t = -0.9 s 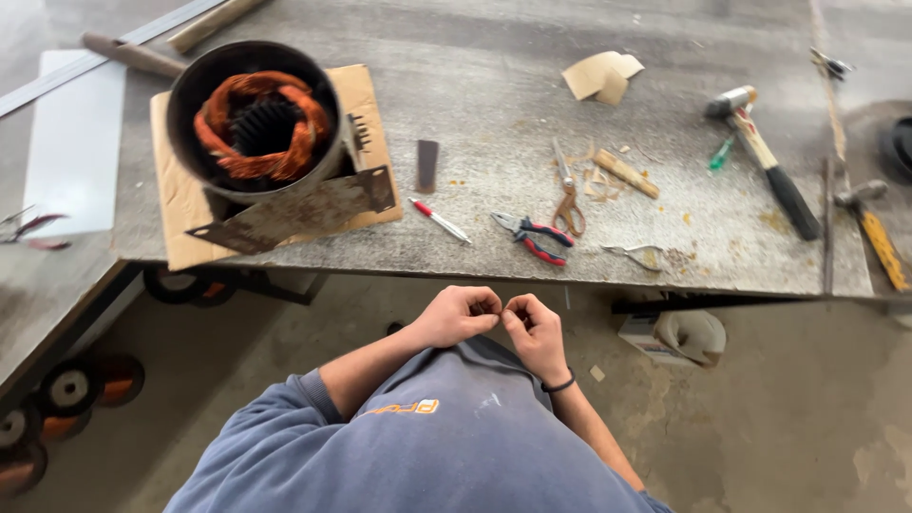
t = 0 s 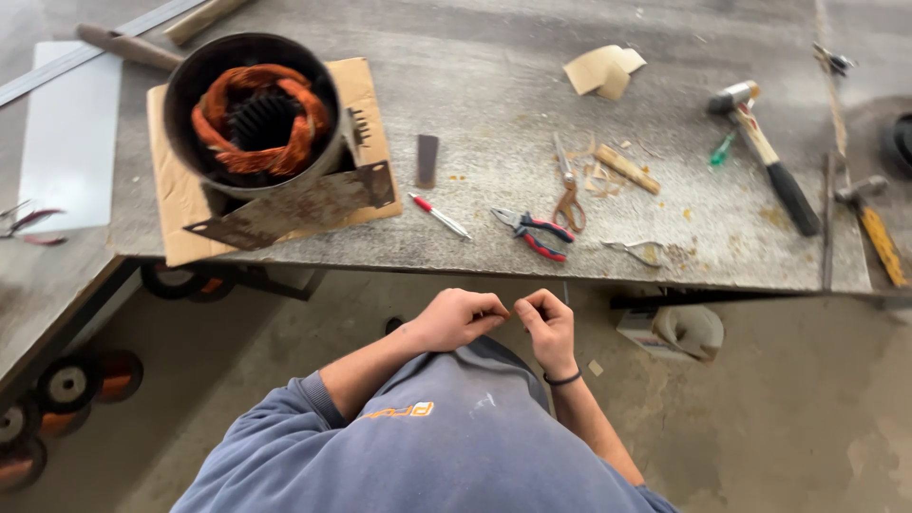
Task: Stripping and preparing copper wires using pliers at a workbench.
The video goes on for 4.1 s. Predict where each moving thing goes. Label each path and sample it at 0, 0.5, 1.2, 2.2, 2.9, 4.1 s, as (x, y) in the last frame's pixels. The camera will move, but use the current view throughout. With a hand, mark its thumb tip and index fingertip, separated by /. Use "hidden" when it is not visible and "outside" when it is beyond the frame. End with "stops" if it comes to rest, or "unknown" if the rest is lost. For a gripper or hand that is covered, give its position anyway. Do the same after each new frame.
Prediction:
short copper wire piece: (512, 313) (519, 315) (521, 312) (517, 305) (518, 301) (520, 289)
left hand: (500, 325)/(504, 319) (499, 326)/(504, 326) (509, 320)/(506, 326) (507, 304)/(506, 306) (510, 302)/(508, 301) (513, 293)/(509, 284)
right hand: (521, 303)/(520, 309) (535, 307)/(531, 315) (527, 314)/(526, 315) (525, 311)/(527, 309) (522, 306)/(522, 306) (527, 291)/(530, 288)

